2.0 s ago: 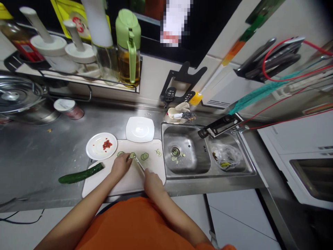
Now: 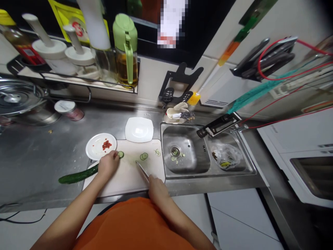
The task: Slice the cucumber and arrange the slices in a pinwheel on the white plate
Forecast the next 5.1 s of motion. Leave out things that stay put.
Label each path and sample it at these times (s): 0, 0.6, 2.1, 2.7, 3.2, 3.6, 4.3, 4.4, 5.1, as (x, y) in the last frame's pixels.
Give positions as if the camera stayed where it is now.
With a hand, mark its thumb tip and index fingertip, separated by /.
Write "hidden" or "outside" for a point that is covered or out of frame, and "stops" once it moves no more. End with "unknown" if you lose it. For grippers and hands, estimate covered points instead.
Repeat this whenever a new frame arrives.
black-handled kitchen knife: (145, 173) (145, 174) (145, 173) (140, 167) (140, 166) (145, 173) stops
thin cucumber slice: (145, 156) (144, 155) (132, 157) (133, 156) (133, 156) (133, 156) (122, 154) stops
left hand: (118, 155)/(117, 155) (141, 156)/(142, 154) (130, 160)/(131, 158) (131, 159)/(133, 158) (131, 160)/(133, 159) (131, 157)/(132, 157) (121, 154)/(120, 155) (118, 154)/(119, 154) (140, 156)/(142, 155)
right hand: (156, 186)/(150, 181) (155, 185)/(150, 182) (155, 184)/(150, 181) (149, 175)/(144, 173) (147, 175)/(143, 173) (157, 185)/(151, 181) stops

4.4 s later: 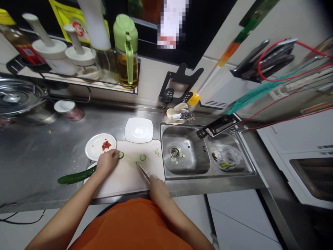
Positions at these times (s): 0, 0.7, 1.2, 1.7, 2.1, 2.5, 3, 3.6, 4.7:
black-handled kitchen knife: (145, 174) (145, 174) (145, 174) (145, 171) (141, 167) (140, 166) (143, 171) (144, 172) (159, 161)
thin cucumber slice: (143, 158) (142, 157) (140, 156) (133, 156) (133, 155) (133, 155) (133, 156) (120, 154) (120, 154)
left hand: (118, 154)/(118, 154) (140, 157)/(141, 156) (137, 155)/(138, 156) (131, 158)/(131, 157) (131, 158)/(132, 157) (131, 158)/(132, 157) (132, 157)/(132, 157) (118, 154)/(117, 154) (114, 159)/(116, 157)
right hand: (156, 185)/(150, 182) (156, 186)/(150, 182) (156, 185)/(150, 182) (154, 183)/(149, 179) (149, 177)/(144, 174) (148, 175)/(144, 173) (153, 183)/(148, 179) (156, 185)/(150, 180) (159, 177)/(158, 165)

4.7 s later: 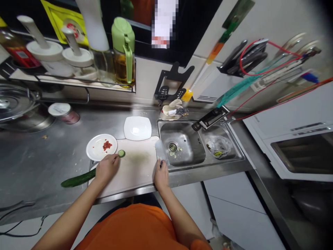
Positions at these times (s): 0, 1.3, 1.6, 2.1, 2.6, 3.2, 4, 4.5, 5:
black-handled kitchen knife: (160, 156) (163, 171) stops
square white plate: (137, 128) (138, 128) (141, 139) (142, 149) stops
thin cucumber slice: (121, 153) (121, 153) (121, 153) (121, 153) (121, 153) (122, 153) (122, 153) (123, 152) (140, 156)
left hand: (117, 158)/(118, 156) (128, 136)/(124, 135) (130, 148)/(126, 148) (131, 161)/(128, 160) (128, 160)/(127, 159) (120, 153)/(119, 151) (120, 153)/(120, 153) (123, 153)/(120, 154) (139, 153)/(138, 153)
right hand: (161, 170)/(159, 159) (153, 135)/(151, 132) (157, 146)/(154, 142) (159, 157)/(155, 154) (159, 157)/(157, 154) (159, 158)/(157, 155) (159, 157)/(157, 155) (156, 153)/(153, 151) (142, 153)/(140, 154)

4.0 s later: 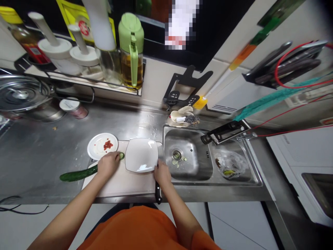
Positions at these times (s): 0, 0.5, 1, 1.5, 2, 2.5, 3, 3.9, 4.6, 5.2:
thin cucumber slice: (121, 156) (122, 155) (137, 162) (141, 158) (143, 149) (143, 145) (144, 145) stops
left hand: (118, 155)/(119, 155) (121, 157)/(119, 157) (136, 160)/(136, 159) (141, 155)/(140, 154) (141, 144)/(141, 144) (141, 140)/(142, 141) (141, 141)/(142, 141) (142, 141)/(142, 141) (121, 147)/(122, 146) (118, 158)/(117, 155)
right hand: (158, 167)/(157, 163) (155, 162)/(153, 159) (140, 160)/(138, 160) (144, 157)/(142, 158) (145, 150)/(146, 148) (148, 145)/(146, 146) (147, 146)/(145, 145) (144, 150)/(142, 144) (149, 156)/(147, 150) (147, 163)/(143, 159)

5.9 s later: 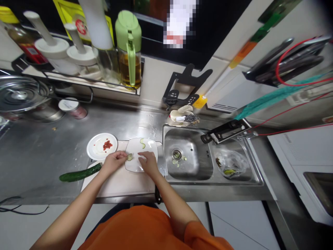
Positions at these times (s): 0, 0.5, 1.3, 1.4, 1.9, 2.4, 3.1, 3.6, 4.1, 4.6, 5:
thin cucumber slice: (130, 157) (139, 155) (142, 149) (143, 147) (143, 144) stops
left hand: (128, 157)/(126, 157) (137, 152)/(136, 154) (140, 149)/(139, 147) (140, 147)/(139, 146) (139, 144)/(139, 144) (139, 144)/(139, 144) (139, 144)/(139, 143) (138, 144)/(139, 145) (117, 156)/(117, 154) stops
right hand: (140, 157)/(138, 154) (141, 153)/(140, 154) (147, 147)/(145, 148) (147, 145)/(145, 145) (147, 141)/(145, 142) (147, 141)/(145, 142) (146, 140)/(145, 141) (147, 141)/(146, 143) (148, 159)/(147, 160) (145, 165)/(143, 166) (144, 165)/(142, 166)

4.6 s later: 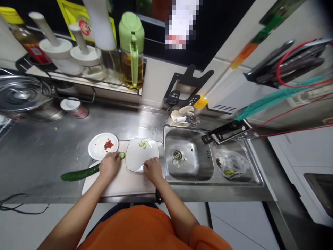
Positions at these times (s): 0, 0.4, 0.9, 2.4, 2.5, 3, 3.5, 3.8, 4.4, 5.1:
thin cucumber slice: (122, 155) (122, 155) (129, 157) (152, 155) stops
left hand: (119, 156)/(119, 154) (119, 156)/(120, 154) (127, 156)/(126, 155) (148, 156)/(149, 157) (148, 156)/(149, 157) (149, 156)/(151, 155) (151, 157)/(153, 156) (152, 157)/(154, 156) (151, 157)/(154, 156) (144, 157)/(148, 154)
right hand: (146, 165)/(144, 166) (145, 165)/(143, 166) (140, 160)/(138, 159) (157, 152)/(155, 153) (156, 152)/(154, 153) (156, 151)/(155, 152) (157, 154)/(156, 154) (156, 161)/(155, 154) stops

